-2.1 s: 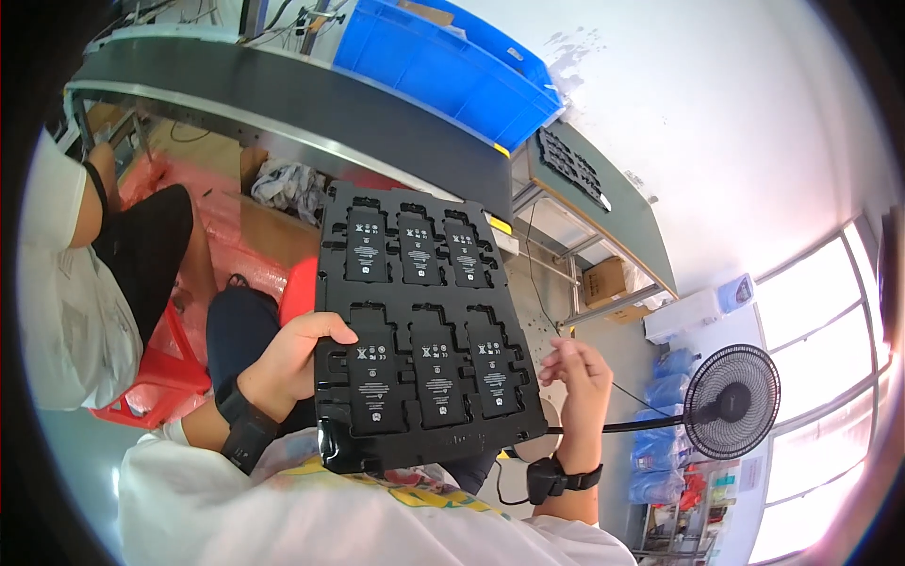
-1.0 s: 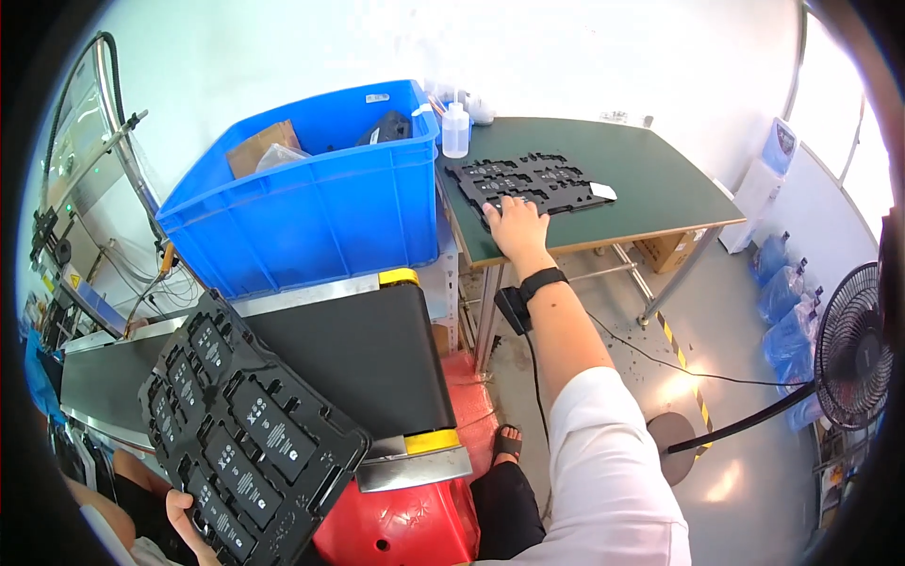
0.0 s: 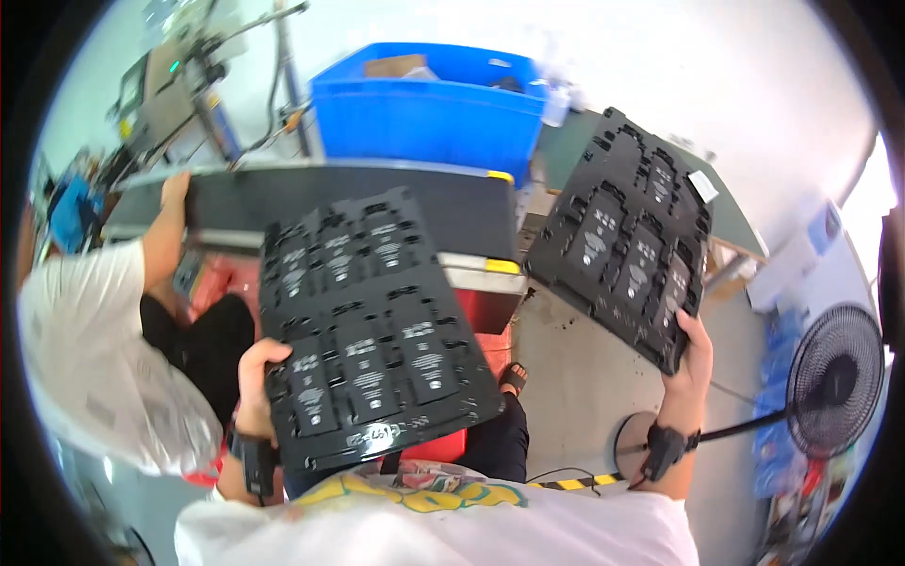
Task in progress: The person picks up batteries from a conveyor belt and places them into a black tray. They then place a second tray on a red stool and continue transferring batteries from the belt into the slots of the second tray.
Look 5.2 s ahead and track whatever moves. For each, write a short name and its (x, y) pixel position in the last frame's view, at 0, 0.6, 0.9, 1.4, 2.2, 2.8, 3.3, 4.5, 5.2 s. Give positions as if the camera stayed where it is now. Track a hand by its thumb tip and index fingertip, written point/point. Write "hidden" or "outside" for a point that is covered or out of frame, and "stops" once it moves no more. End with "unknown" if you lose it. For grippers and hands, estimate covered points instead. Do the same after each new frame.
labelled black tray with four batteries: (629, 238) (368, 337) (367, 343) (418, 298) (615, 182) (618, 172) (632, 171) stops
left hand: (275, 344)/(293, 346) (293, 343)/(329, 342) (305, 371)/(337, 362) (307, 287)/(364, 281) (387, 390)/(369, 351) unknown
right hand: (681, 313)/(674, 284) (493, 381)/(481, 357) (475, 398)/(491, 371) (565, 370)/(546, 337) (648, 208)/(648, 207) (588, 190)/(613, 176) (619, 202)/(621, 193) (431, 412)/(430, 370) (438, 424)/(434, 371)

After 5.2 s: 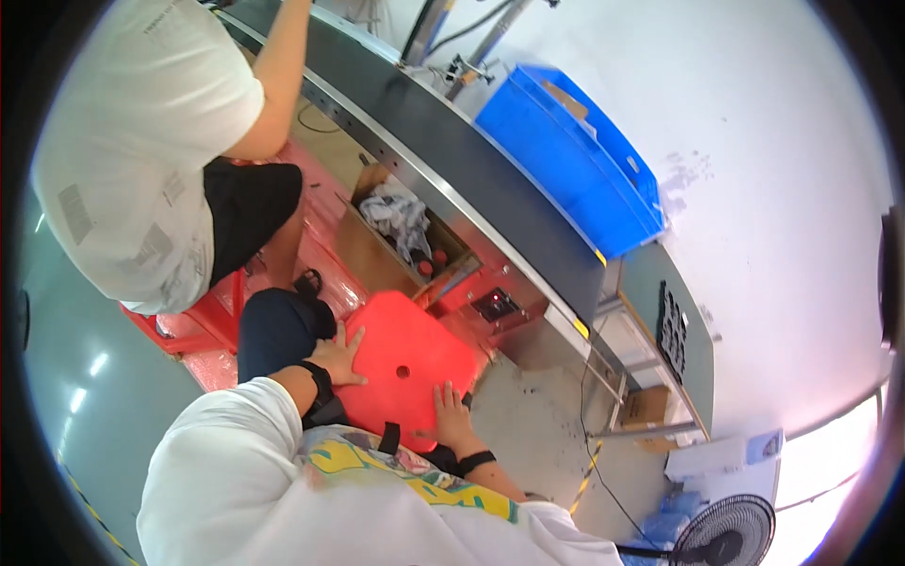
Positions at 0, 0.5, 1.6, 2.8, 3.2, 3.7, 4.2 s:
black phone battery: hidden hidden (458, 160) (571, 254) (568, 248) (539, 230) (508, 221)
right hand: (416, 433)/(439, 387) (412, 440)/(436, 388) (479, 290)/(486, 300) (570, 256)/(576, 266) (575, 259)/(573, 253) (539, 237)/(540, 238) (526, 209)/(500, 231)

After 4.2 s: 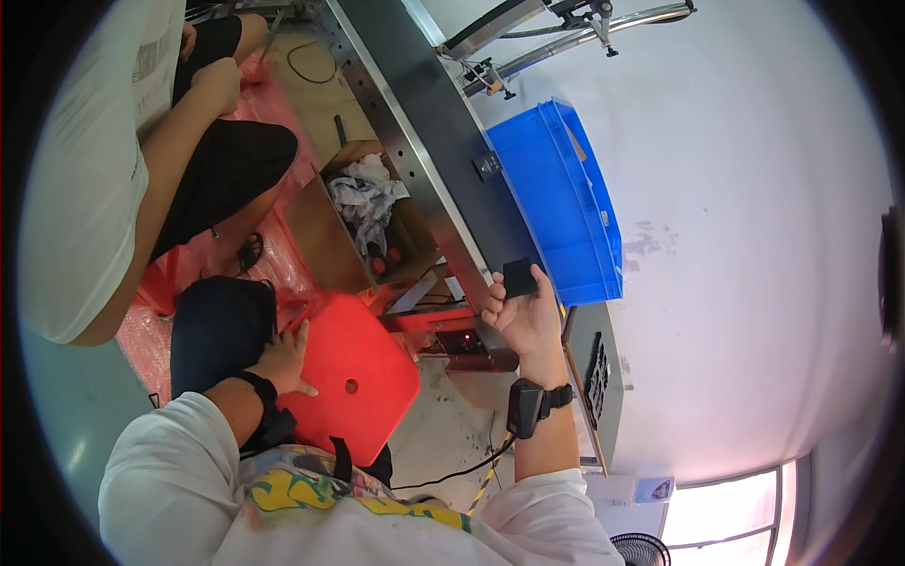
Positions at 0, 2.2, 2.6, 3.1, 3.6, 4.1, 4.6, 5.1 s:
black phone battery: (520, 277) (568, 332) (560, 370) (412, 421) (370, 410) stops
left hand: (313, 397)/(301, 322) (304, 396)/(296, 317) (296, 393)/(291, 312) (288, 379)/(289, 301) (274, 383)/(271, 309) (273, 390)/(273, 316) stops
right hand: (535, 264)/(502, 278) (566, 322)/(562, 331) (564, 373)/(546, 367) (415, 432)/(395, 426) (364, 413)/(356, 402) stops

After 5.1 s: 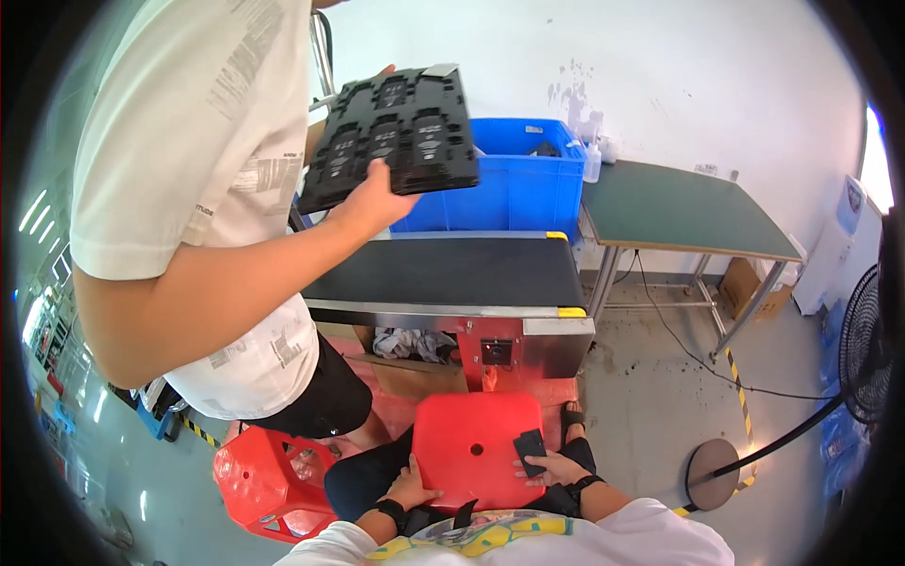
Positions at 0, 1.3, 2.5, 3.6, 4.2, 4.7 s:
black phone battery: (532, 453) (528, 452) (674, 191) (687, 229) (613, 431) (528, 439)
left hand: (442, 495)/(408, 454) (442, 495)/(406, 452) (410, 415)/(400, 436) (406, 415)/(388, 430) (422, 413)/(405, 426) (443, 456)/(427, 461)
right hand: (527, 459)/(522, 452) (525, 456)/(521, 455) (673, 208)/(676, 207) (688, 238)/(696, 235) (611, 428)/(605, 434) (527, 445)/(526, 446)

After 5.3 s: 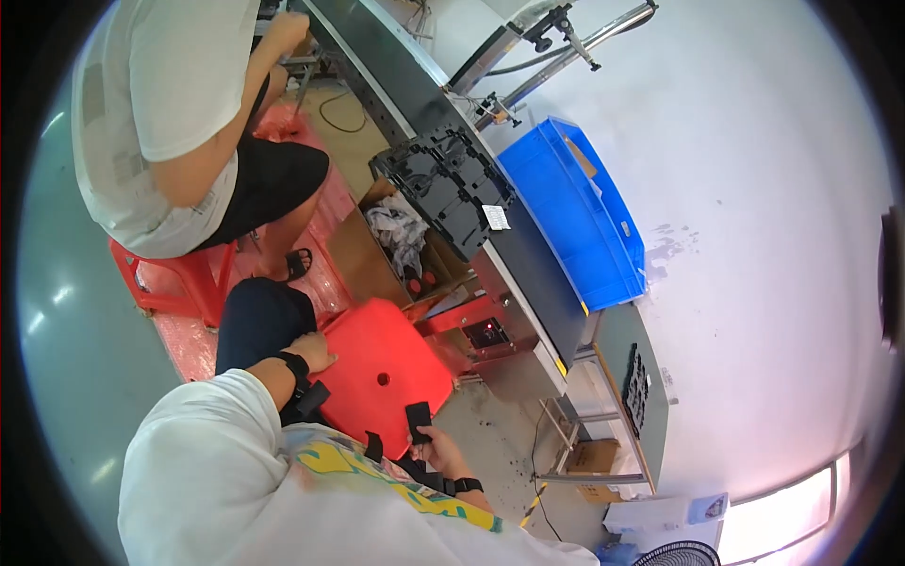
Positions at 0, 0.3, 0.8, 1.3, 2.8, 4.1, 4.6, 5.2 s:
black tray with white label: (444, 184) (444, 184) (483, 239) (525, 277) (535, 402) (486, 348) (470, 325) (365, 330)
black phone battery: (419, 422) (445, 387) (516, 267) (515, 323) (481, 389) (430, 352) (397, 339) (297, 353)
black phone battery: hidden hidden hidden hidden (520, 416) (480, 376) (434, 367) (331, 377)
stack of black phone batteries: hidden hidden hidden hidden (581, 260) (581, 260) (581, 260) (564, 292)
left hand: (336, 359)/(318, 341) (339, 363)/(319, 343) (401, 331)/(381, 304) (483, 286)/(508, 302) (467, 402)/(475, 395) (414, 367)/(426, 355) (379, 361)/(395, 343) (284, 375)/(298, 361)
right hand: (419, 429)/(411, 431) (451, 408)/(446, 402) (516, 280)/(531, 271) (510, 341)/(532, 328) (497, 431)/(513, 418) (472, 419)/(469, 399) (549, 356)/(546, 343) (558, 286)/(567, 297)

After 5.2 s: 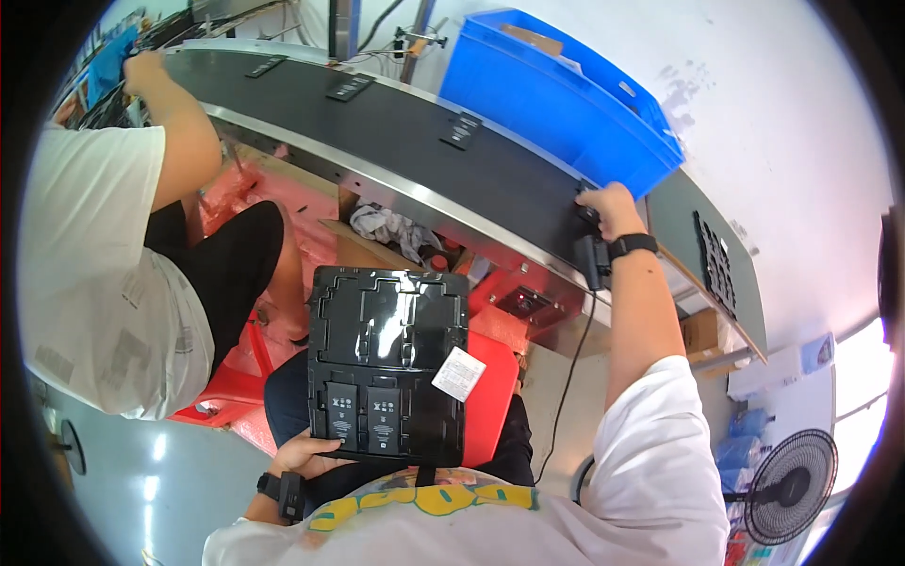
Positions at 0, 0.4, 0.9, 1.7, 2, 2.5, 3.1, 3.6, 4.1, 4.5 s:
stack of black phone batteries: (587, 207) (526, 158) (543, 168) (520, 166) (546, 174) (516, 134) (496, 134) (474, 146) (472, 120) (448, 132)
left hand: (338, 445)/(347, 420) (339, 444)/(351, 421) (342, 446)/(359, 420) (340, 449)/(362, 427) (339, 447)/(360, 426) (338, 448)/(356, 426) (337, 449)/(360, 426) (344, 440)/(369, 422) (344, 449)/(368, 430) (337, 448)/(361, 430)
right hand: (578, 197)/(595, 205) (525, 150)/(544, 166) (533, 160)/(555, 174) (517, 156)/(541, 165) (537, 170)/(566, 180) (505, 128)/(528, 150) (489, 128)/(509, 145) (487, 130)/(516, 144) (459, 112)/(481, 130) (431, 122)/(460, 120)

